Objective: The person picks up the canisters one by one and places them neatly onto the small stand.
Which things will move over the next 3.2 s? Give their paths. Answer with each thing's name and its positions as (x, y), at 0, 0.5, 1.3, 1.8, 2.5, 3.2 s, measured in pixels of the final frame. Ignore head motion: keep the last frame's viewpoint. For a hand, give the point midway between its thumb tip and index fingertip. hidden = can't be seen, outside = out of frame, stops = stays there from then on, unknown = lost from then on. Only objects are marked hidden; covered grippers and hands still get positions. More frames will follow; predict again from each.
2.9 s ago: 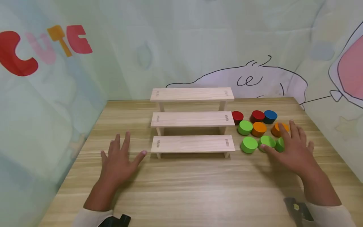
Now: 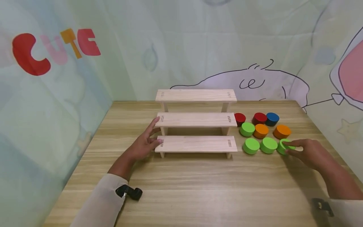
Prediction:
green round canister: (286, 147) (286, 147) (287, 147) (289, 137) (281, 117) (256, 99)
right hand: (277, 148) (276, 148) (280, 147) (280, 137) (270, 118) (248, 100)

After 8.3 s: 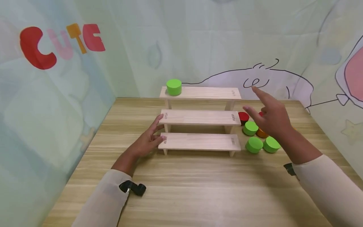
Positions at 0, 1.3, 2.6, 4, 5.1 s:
green round canister: (272, 144) (272, 144) (272, 145) (277, 138) (267, 116)
right hand: (240, 98) (264, 138) (262, 146) (266, 140) (257, 116)

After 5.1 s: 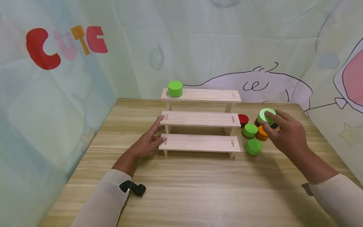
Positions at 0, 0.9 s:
green round canister: (266, 117) (248, 98)
right hand: (256, 118) (238, 98)

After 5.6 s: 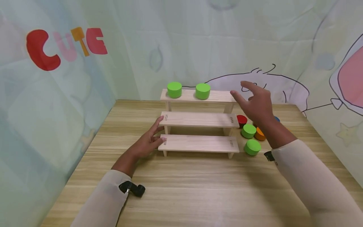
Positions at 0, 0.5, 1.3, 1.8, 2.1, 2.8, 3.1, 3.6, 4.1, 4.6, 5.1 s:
green round canister: (252, 148) (252, 148) (252, 148) (252, 148) (252, 148) (252, 148) (252, 147) (252, 148) (253, 146) (255, 139) (259, 129)
right hand: (228, 88) (240, 96) (248, 125) (242, 139) (244, 140) (245, 144) (245, 147) (244, 148) (245, 145) (247, 138) (252, 129)

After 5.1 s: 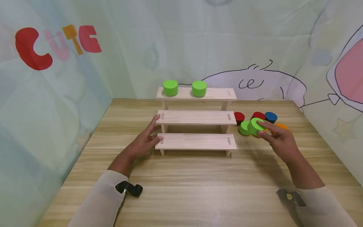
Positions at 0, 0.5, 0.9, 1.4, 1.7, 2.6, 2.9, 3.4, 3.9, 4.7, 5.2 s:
green round canister: (256, 126) (260, 119) (262, 109) (262, 94) (257, 88) (234, 81) (230, 82) (229, 87) (227, 89) stops
right hand: (250, 126) (255, 119) (258, 110) (258, 95) (252, 87) (228, 80) (225, 81) (223, 85) (220, 87) (221, 88) (227, 89)

